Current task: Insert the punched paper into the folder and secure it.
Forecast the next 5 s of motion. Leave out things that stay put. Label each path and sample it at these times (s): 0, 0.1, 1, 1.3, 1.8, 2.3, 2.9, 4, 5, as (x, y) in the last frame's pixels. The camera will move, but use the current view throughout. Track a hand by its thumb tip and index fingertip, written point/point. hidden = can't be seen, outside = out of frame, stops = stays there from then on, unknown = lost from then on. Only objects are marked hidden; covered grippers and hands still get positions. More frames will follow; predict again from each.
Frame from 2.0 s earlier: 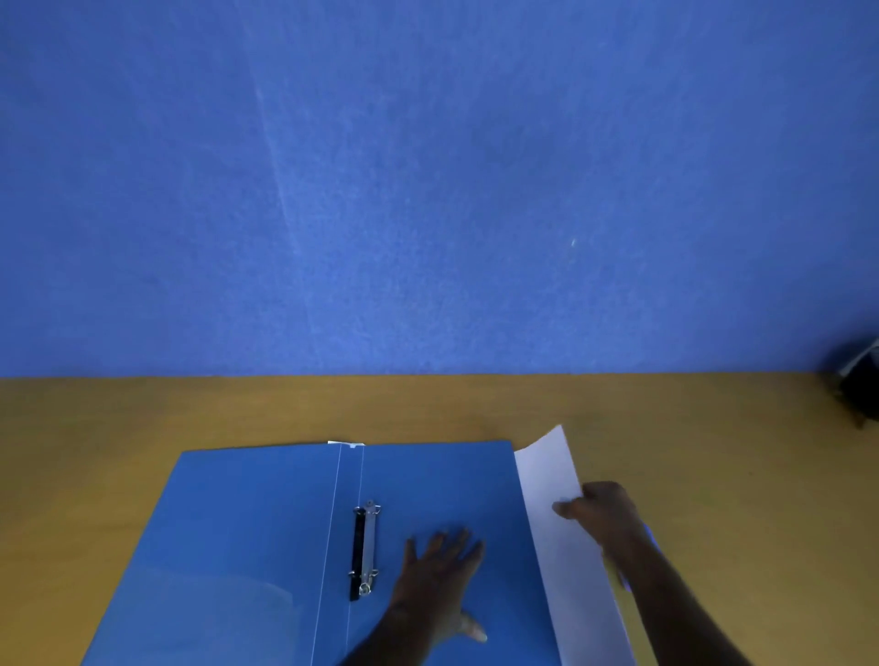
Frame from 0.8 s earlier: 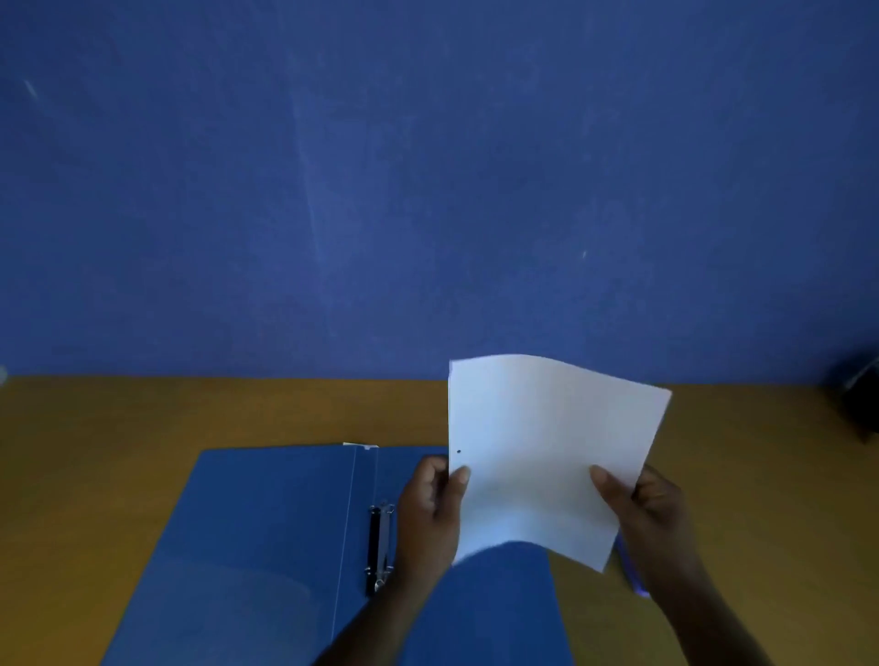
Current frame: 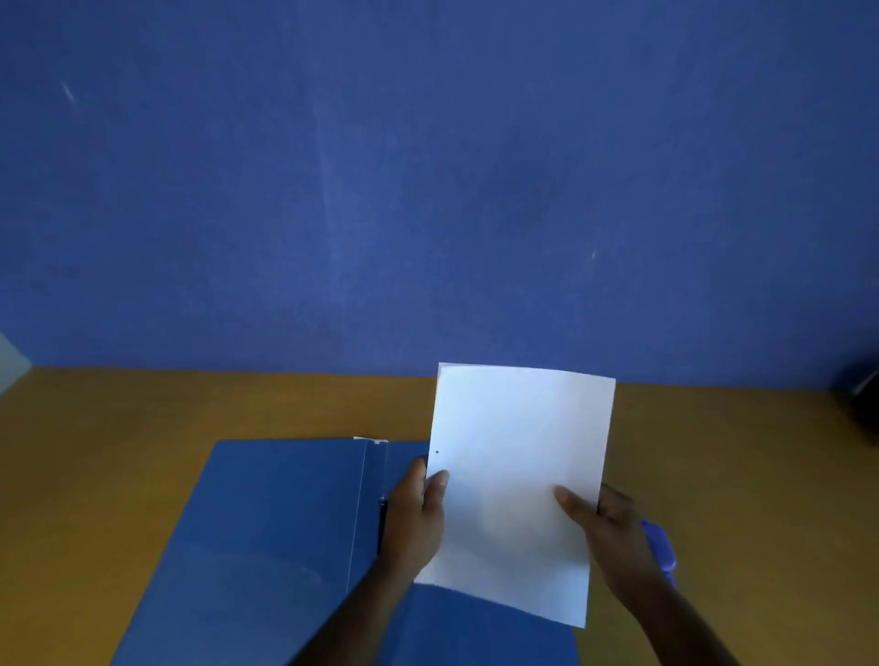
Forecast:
stack of white punched paper: (515, 486) (504, 496) (463, 535) (456, 535) (464, 528) (466, 527) (466, 528) (466, 536) (456, 540)
left hand: (443, 472)/(442, 489) (434, 479)/(430, 498) (393, 513)/(395, 521) (388, 515)/(389, 528) (397, 504)/(399, 512) (401, 509)/(399, 520) (391, 553)/(388, 535) (402, 552)/(389, 543) (350, 554)/(373, 495)
right hand: (559, 496)/(553, 483) (552, 490)/(546, 482) (504, 503)/(506, 522) (498, 502)/(504, 524) (500, 492)/(502, 512) (501, 489)/(501, 509) (503, 493)/(500, 508) (510, 509)/(519, 528) (402, 611)/(416, 495)

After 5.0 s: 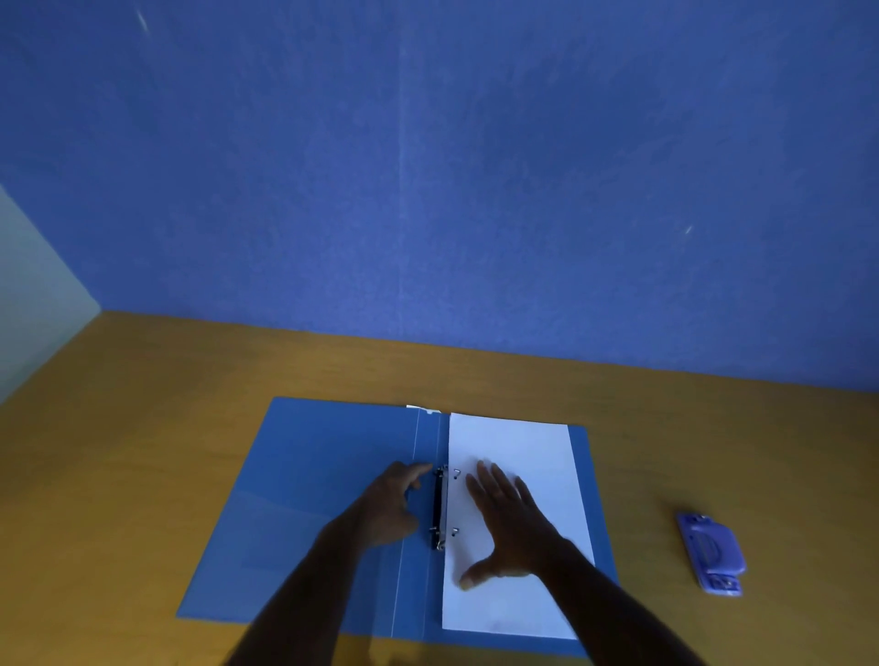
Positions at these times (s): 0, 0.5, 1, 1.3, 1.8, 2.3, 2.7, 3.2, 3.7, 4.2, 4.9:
left hand: (405, 520)/(428, 465) (436, 543)/(434, 460) (437, 541)/(432, 464) (439, 541)/(433, 461) (444, 539)/(438, 459) (447, 531)/(435, 459) (447, 494)/(426, 487) (450, 495)/(430, 492) (444, 495)/(424, 505) (473, 500)/(451, 499) (475, 504)/(456, 492)
right hand: (461, 584)/(472, 470) (450, 555)/(463, 460) (452, 531)/(461, 462) (453, 531)/(459, 463) (448, 531)/(455, 462) (448, 534)/(457, 461) (432, 541)/(462, 467) (437, 550)/(459, 470) (438, 558)/(459, 471) (439, 559)/(470, 462) (452, 557)/(459, 464)

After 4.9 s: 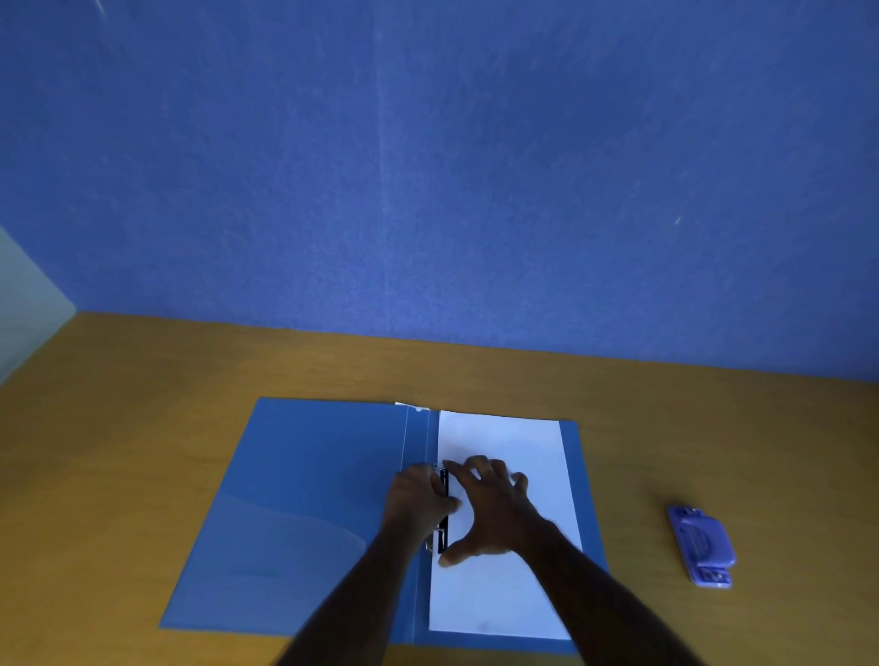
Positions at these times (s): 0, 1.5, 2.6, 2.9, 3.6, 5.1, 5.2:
stack of white punched paper: (504, 519) (504, 519) (504, 519) (504, 519) (510, 523) (463, 522) (457, 520)
left hand: (464, 503)/(445, 492) (451, 556)/(441, 461) (467, 557)/(435, 452) (495, 524)/(482, 483) (531, 562)/(513, 510) (391, 480)/(396, 484) (375, 479)/(376, 481)
right hand: (441, 558)/(448, 463) (441, 544)/(448, 459) (457, 548)/(473, 451) (535, 510)/(571, 485) (559, 521)/(578, 518) (543, 525)/(571, 516) (544, 527)/(581, 523)

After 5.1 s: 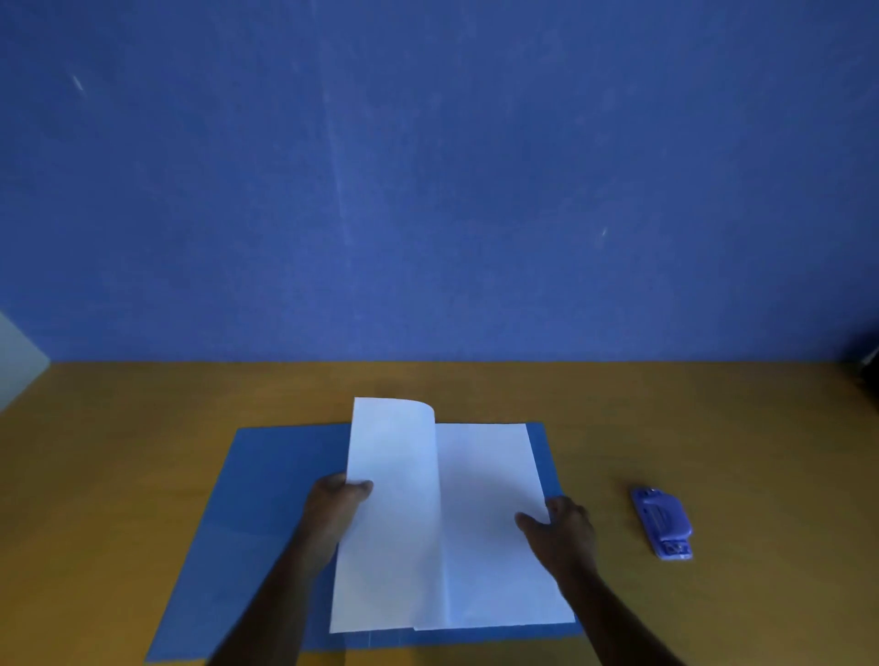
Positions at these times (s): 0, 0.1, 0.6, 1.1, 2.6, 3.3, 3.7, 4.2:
stack of white punched paper: (439, 522) (435, 523) (432, 522) (447, 518) (434, 522) (410, 511) (384, 517) (396, 514)
left hand: (369, 489)/(373, 491) (354, 491)/(355, 492) (343, 496)/(342, 503) (386, 480)/(365, 428) (347, 491)/(325, 449) (391, 431)/(399, 457) (367, 484)/(346, 449) (377, 482)/(361, 442)
right hand: (516, 518)/(542, 508) (518, 521)/(553, 514) (526, 527)/(546, 521) (489, 492)/(511, 514) (500, 529)/(543, 516) (410, 488)/(420, 505) (408, 475)/(422, 511) (454, 479)/(475, 515)

